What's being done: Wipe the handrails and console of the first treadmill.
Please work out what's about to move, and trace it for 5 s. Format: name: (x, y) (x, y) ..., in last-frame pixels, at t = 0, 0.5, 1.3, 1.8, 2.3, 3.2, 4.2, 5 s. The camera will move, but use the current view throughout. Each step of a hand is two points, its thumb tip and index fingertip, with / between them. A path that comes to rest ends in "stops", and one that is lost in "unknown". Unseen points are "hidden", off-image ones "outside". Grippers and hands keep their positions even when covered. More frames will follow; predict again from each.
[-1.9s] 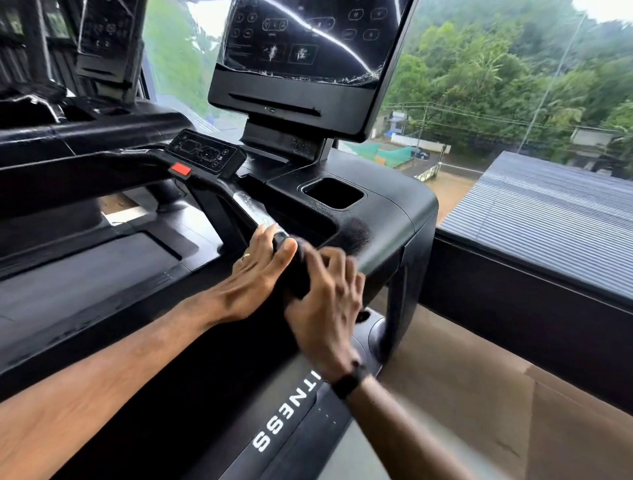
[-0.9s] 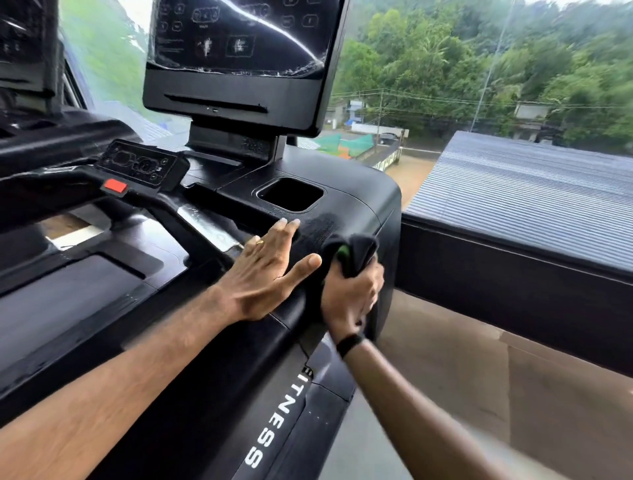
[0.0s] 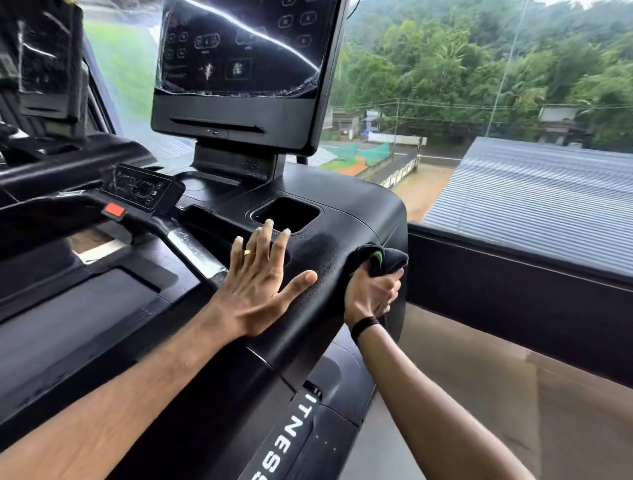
dark cleaning cloth with green trim: (380, 261) (328, 236) (339, 201) (327, 235) (354, 218) (352, 215) (417, 211) (331, 205)
left hand: (309, 274)/(283, 225) (297, 255)/(257, 216) (322, 257)/(302, 223) (326, 242)/(312, 220) (345, 207)/(328, 208) (347, 208)/(329, 206) (353, 212)/(338, 208) (343, 198)/(322, 175)
right hand: (375, 258)/(397, 269) (324, 246)/(333, 229) (335, 215)/(344, 198) (327, 245)/(334, 226) (347, 227)/(357, 210) (350, 224)/(355, 212) (410, 215)/(427, 222) (335, 216)/(332, 193)

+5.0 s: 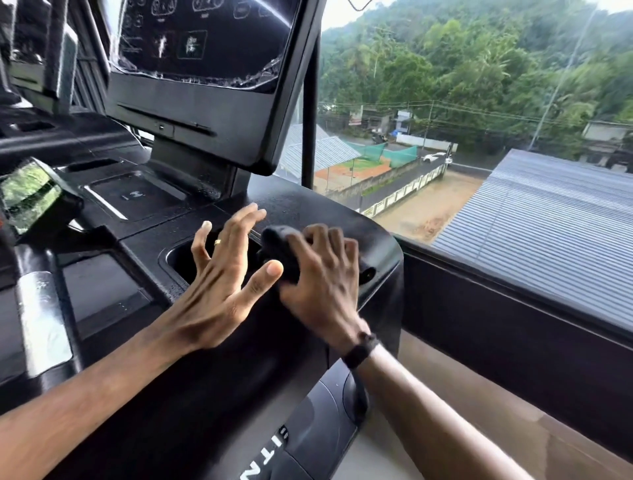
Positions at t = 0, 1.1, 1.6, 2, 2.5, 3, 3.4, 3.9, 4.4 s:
dark cleaning cloth with green trim: (285, 251) (272, 288) (306, 187) (260, 231) (243, 206) (337, 210) (358, 235) (220, 201) (115, 269)
left hand: (275, 263)/(265, 213) (265, 256)/(262, 215) (248, 237)/(220, 193) (239, 235)/(209, 200) (239, 236)/(216, 202) (271, 250)/(248, 212) (234, 229)/(201, 203) (192, 216)/(151, 204) (160, 222)/(157, 198)
right hand: (288, 268)/(289, 233) (263, 305)/(265, 263) (285, 189)/(298, 185) (269, 244)/(267, 214) (241, 217)/(240, 188) (316, 211)/(326, 199) (345, 239)/(354, 218) (219, 213)/(220, 191) (159, 251)/(157, 245)

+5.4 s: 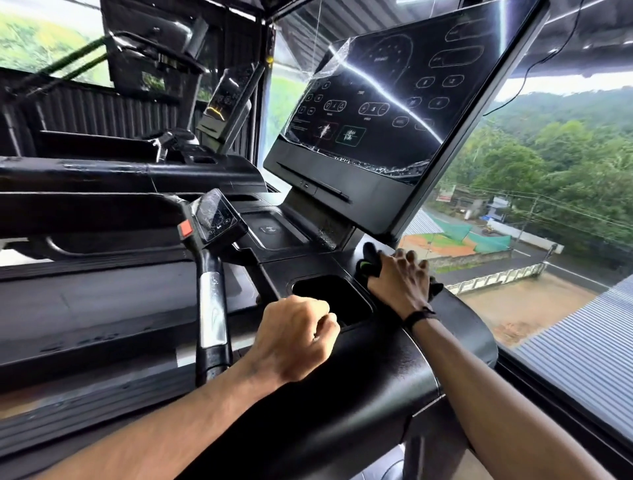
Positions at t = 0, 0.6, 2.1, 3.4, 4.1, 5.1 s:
dark cleaning cloth with green trim: (378, 265) (317, 274) (402, 263) (333, 280) (420, 307) (435, 370)
left hand: (330, 312)/(307, 331) (304, 275)/(284, 255) (336, 299)/(315, 271) (282, 264)/(265, 256) (318, 292)/(307, 288) (360, 331)/(340, 298)
right hand: (365, 266)/(374, 258) (280, 276)/(282, 256) (390, 261)/(397, 257) (277, 276)/(286, 268) (425, 323)/(423, 295) (415, 378)/(438, 368)

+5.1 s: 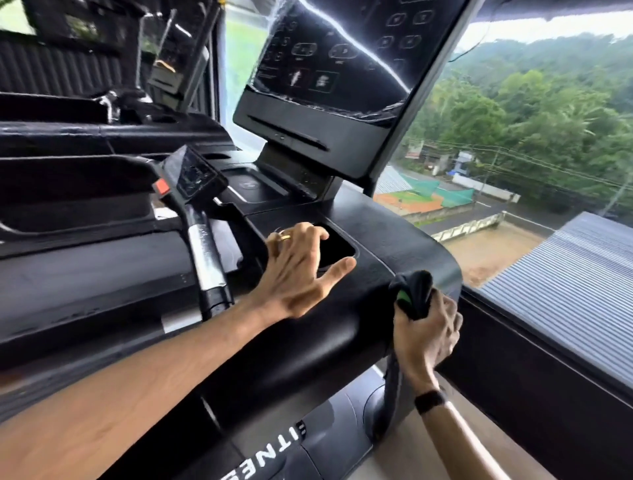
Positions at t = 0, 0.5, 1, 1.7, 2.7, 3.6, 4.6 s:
dark cleaning cloth with green trim: (413, 294) (378, 275) (174, 357) outside hidden hidden hidden
left hand: (350, 261)/(328, 238) (255, 238)/(266, 237) (104, 256)/(162, 250) unknown
right hand: (397, 303)/(416, 292) (360, 285)/(378, 274) (155, 391)/(193, 339) outside unknown

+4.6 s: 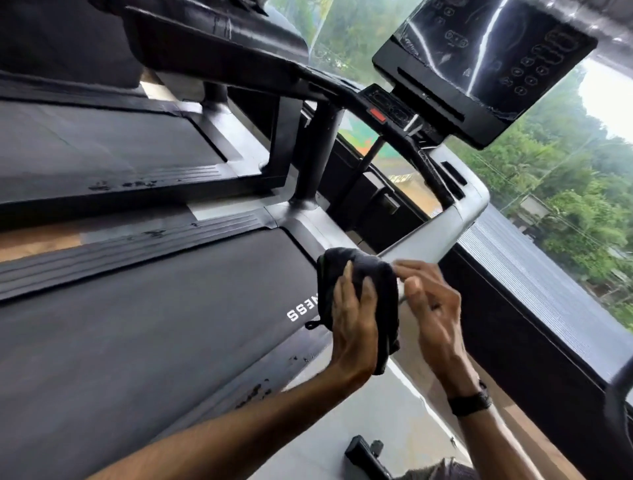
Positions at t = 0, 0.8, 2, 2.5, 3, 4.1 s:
dark cleaning cloth with green trim: (360, 302) (367, 281) (343, 267) (378, 288) (391, 234) (408, 254)
left hand: (375, 274)/(355, 254) (380, 263)/(378, 247) (359, 254)/(361, 256) (385, 261)/(387, 279) (403, 231)/(405, 218) (418, 225)/(423, 248)
right hand: (411, 273)/(386, 264) (402, 210)/(432, 208) (410, 217)/(435, 230) (417, 206)/(436, 243) (428, 218)/(447, 246) (434, 205)/(460, 215)

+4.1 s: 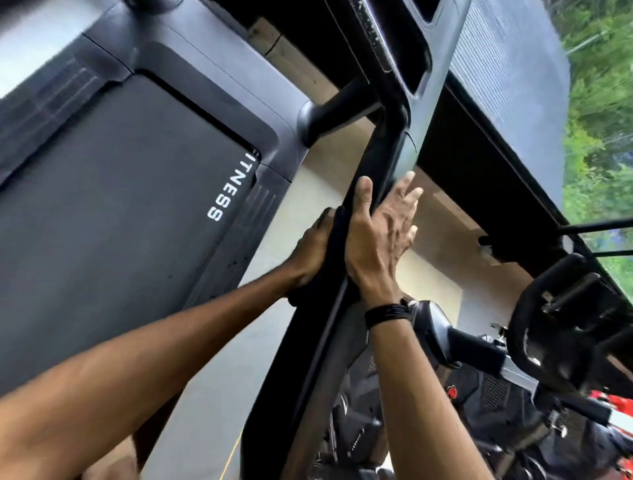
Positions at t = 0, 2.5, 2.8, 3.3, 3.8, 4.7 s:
dark cleaning cloth with green trim: (328, 257) (348, 171) (326, 230) (281, 366) (318, 383) (395, 160)
left hand: (340, 208)/(352, 218) (385, 198)/(365, 162) (355, 281)/(340, 225) (312, 438)/(311, 345) outside/(368, 401) (346, 191)/(358, 153)
right hand: (367, 180)/(414, 172) (457, 142)/(465, 153) (434, 172)/(444, 173) (358, 325)/(386, 291) (345, 374)/(344, 414) (374, 158)/(427, 155)

